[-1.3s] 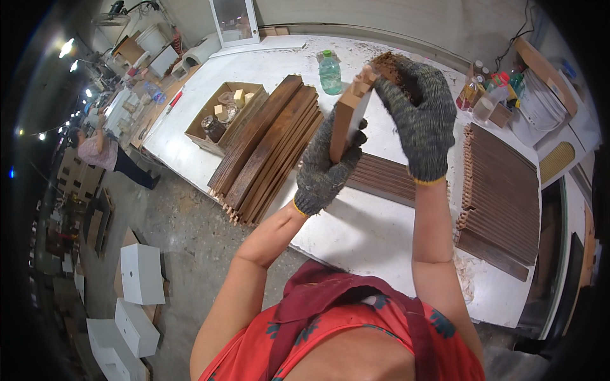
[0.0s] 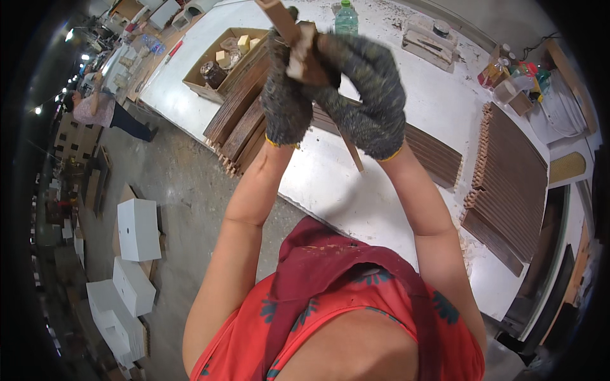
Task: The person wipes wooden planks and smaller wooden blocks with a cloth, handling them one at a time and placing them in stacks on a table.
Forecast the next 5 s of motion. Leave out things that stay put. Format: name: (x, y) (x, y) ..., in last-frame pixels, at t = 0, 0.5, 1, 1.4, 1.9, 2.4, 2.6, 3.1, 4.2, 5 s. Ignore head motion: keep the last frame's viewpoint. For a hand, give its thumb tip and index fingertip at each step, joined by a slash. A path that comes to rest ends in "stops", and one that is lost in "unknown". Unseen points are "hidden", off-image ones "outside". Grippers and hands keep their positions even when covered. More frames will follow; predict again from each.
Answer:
long brown wooden plank with dowel ends: (319, 97) (291, 84) (361, 67) (344, 78) (364, 95) (372, 137) stops
small brown sanding block: (309, 57) (376, 175) (374, 158) (372, 141) (379, 181) (412, 206) (407, 200) (384, 219) (372, 197) (413, 202)
left hand: (276, 53)/(296, 29) (239, 47)/(255, 28) (351, 40)/(341, 19) (322, 22)/(316, 8) (368, 113)/(364, 108) (368, 137)/(374, 139) (372, 142)/(380, 145) (368, 144)/(377, 148) (373, 140)/(377, 146) (366, 136)/(377, 141)
right hand: (318, 88)/(324, 43) (376, 183)/(374, 169) (376, 1)/outside (372, 148)/(373, 132) (377, 185)/(379, 173) (417, 211)/(418, 195) (406, 206)/(413, 189) (383, 226)/(384, 211) (371, 208)/(370, 193) (407, 206)/(410, 192)

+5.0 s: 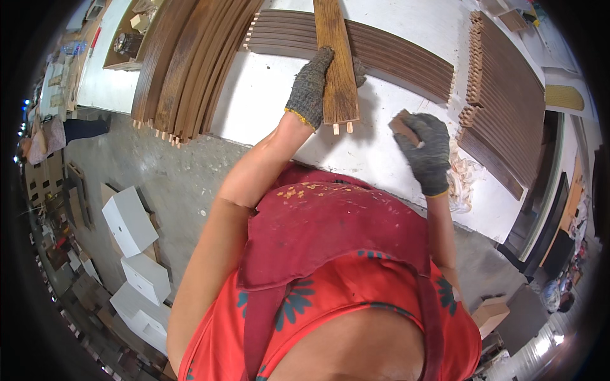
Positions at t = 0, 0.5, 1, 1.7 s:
long brown wooden plank with dowel ends: (335, 52) (329, 45) (323, 40) (340, 52)
small brown sanding block: (404, 128) (362, 93) (359, 93) (382, 139)
left hand: (330, 51)/(346, 55) (323, 49)/(338, 45) (351, 74)/(353, 64) (338, 71)/(343, 74)
right hand: (398, 132)/(400, 116) (354, 120)/(373, 89) (352, 125)/(368, 89) (399, 150)/(408, 131)

